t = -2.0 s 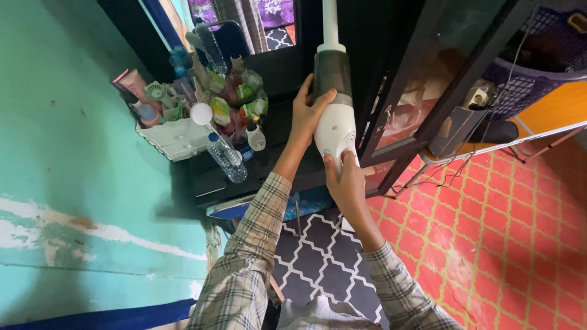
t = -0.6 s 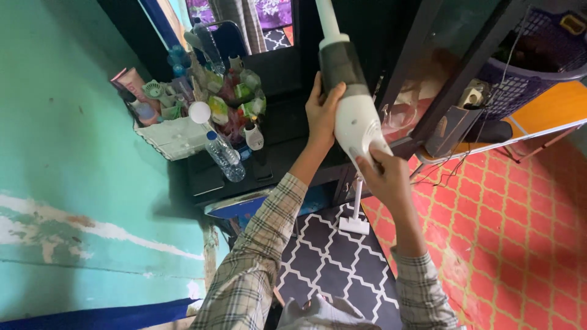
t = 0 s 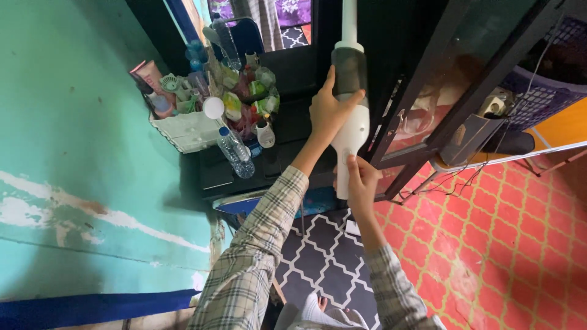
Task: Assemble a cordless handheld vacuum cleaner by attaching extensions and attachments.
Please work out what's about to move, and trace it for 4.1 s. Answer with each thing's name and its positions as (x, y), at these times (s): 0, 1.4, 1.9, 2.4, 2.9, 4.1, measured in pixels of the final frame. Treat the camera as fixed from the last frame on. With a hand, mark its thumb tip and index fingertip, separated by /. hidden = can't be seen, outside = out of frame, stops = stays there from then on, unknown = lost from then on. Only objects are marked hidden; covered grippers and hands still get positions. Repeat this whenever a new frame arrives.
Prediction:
white cordless handheld vacuum cleaner: (349, 92) (334, 94) (332, 89) (330, 81) (326, 85) (209, 135)
left hand: (363, 94)/(333, 68) (357, 114)/(341, 76) (351, 109)/(336, 71) (351, 104)/(334, 65) (349, 104)/(330, 67) (233, 147)/(196, 135)
right hand: (353, 156)/(339, 170) (344, 168)/(325, 157) (336, 165)/(318, 153) (334, 159)/(315, 149) (334, 163)/(317, 153) (254, 201)/(239, 222)

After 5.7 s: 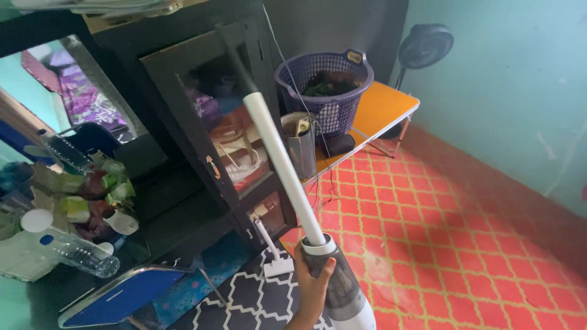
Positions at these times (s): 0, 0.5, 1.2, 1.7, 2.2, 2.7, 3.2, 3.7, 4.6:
white cordless handheld vacuum cleaner: (330, 272) (327, 247) (336, 226) (384, 224) (453, 204) (474, 190) (479, 159) (498, 108) (436, 12)
left hand: (331, 259)/(310, 238) (329, 232)/(308, 218) (310, 203)/(317, 193) (346, 194)/(361, 183) (453, 192)/(434, 171) (455, 164)/(462, 167) (477, 149)/(471, 151) (502, 99)/(489, 102) outside

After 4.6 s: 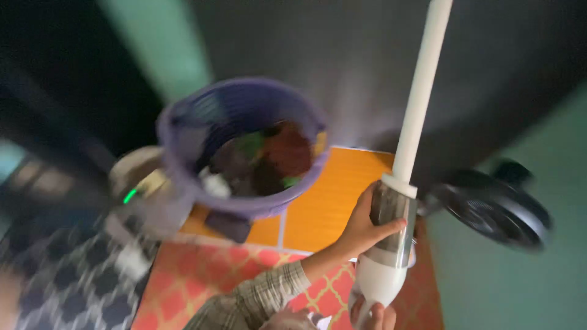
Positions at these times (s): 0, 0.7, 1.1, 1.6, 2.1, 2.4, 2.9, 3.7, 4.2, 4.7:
white cordless handheld vacuum cleaner: (392, 218) (234, 74) (203, 63) (192, 54) (206, 88) (228, 97) (261, 112) (270, 113) (267, 123) (255, 132)
left hand: (402, 224)/(383, 181) (231, 61)/(222, 65) (195, 49)/(194, 52) (180, 39)/(176, 40) (200, 76)/(199, 79) (219, 83)/(213, 83) (251, 93)/(241, 87) (264, 97)/(251, 89) (260, 108)/(251, 99) (224, 114)/(236, 103)
right hand: (383, 293)/(364, 287) (287, 123)/(290, 146) (245, 106)/(250, 128) (237, 108)/(240, 130) (242, 129)/(246, 152) (267, 146)/(266, 165) (299, 179)/(299, 177) (304, 175)/(295, 194) (293, 188)/(284, 206) (266, 201)/(266, 213)

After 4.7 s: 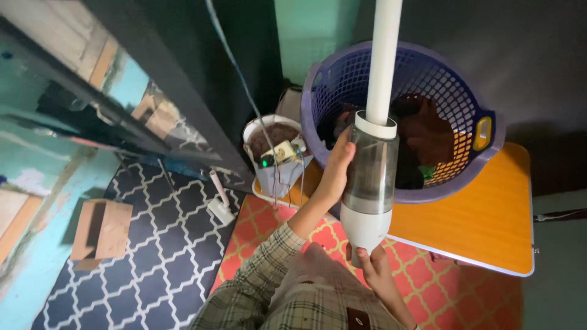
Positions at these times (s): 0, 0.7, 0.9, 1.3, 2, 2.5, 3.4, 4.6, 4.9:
white cordless handheld vacuum cleaner: (371, 165) (241, 233) (186, 254) (59, 266) outside outside outside outside outside
left hand: (350, 145)/(360, 124) (172, 233)/(205, 201) (101, 270)/(136, 224) outside/(2, 236) outside outside outside outside outside
right hand: (361, 245)/(352, 251) (250, 299)/(246, 287) (211, 310)/(210, 300) (105, 309)/(107, 298) outside outside outside outside outside

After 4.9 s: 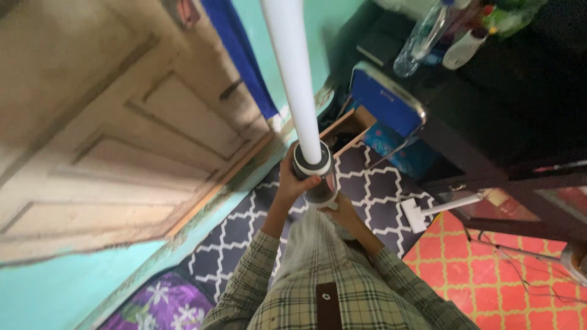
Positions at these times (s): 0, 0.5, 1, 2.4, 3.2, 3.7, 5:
white cordless handheld vacuum cleaner: (316, 174) (341, 143) (343, 130) (314, 189) (342, 204) (350, 205) (336, 206)
open cardboard box: (347, 131) (347, 131) (347, 131) (350, 187) (392, 207) (402, 194) (398, 192)
left hand: (318, 178)/(306, 140) (349, 141)/(340, 106) (357, 132)/(350, 101) (319, 196)/(313, 185) (346, 211)/(344, 197) (353, 212)/(351, 199) (334, 211)/(329, 182)
right hand: (318, 207)/(322, 192) (335, 183)/(337, 177) (342, 166)/(346, 158) (351, 217)/(352, 217) (388, 231)/(389, 232) (396, 214)/(401, 215) (330, 200)/(334, 194)

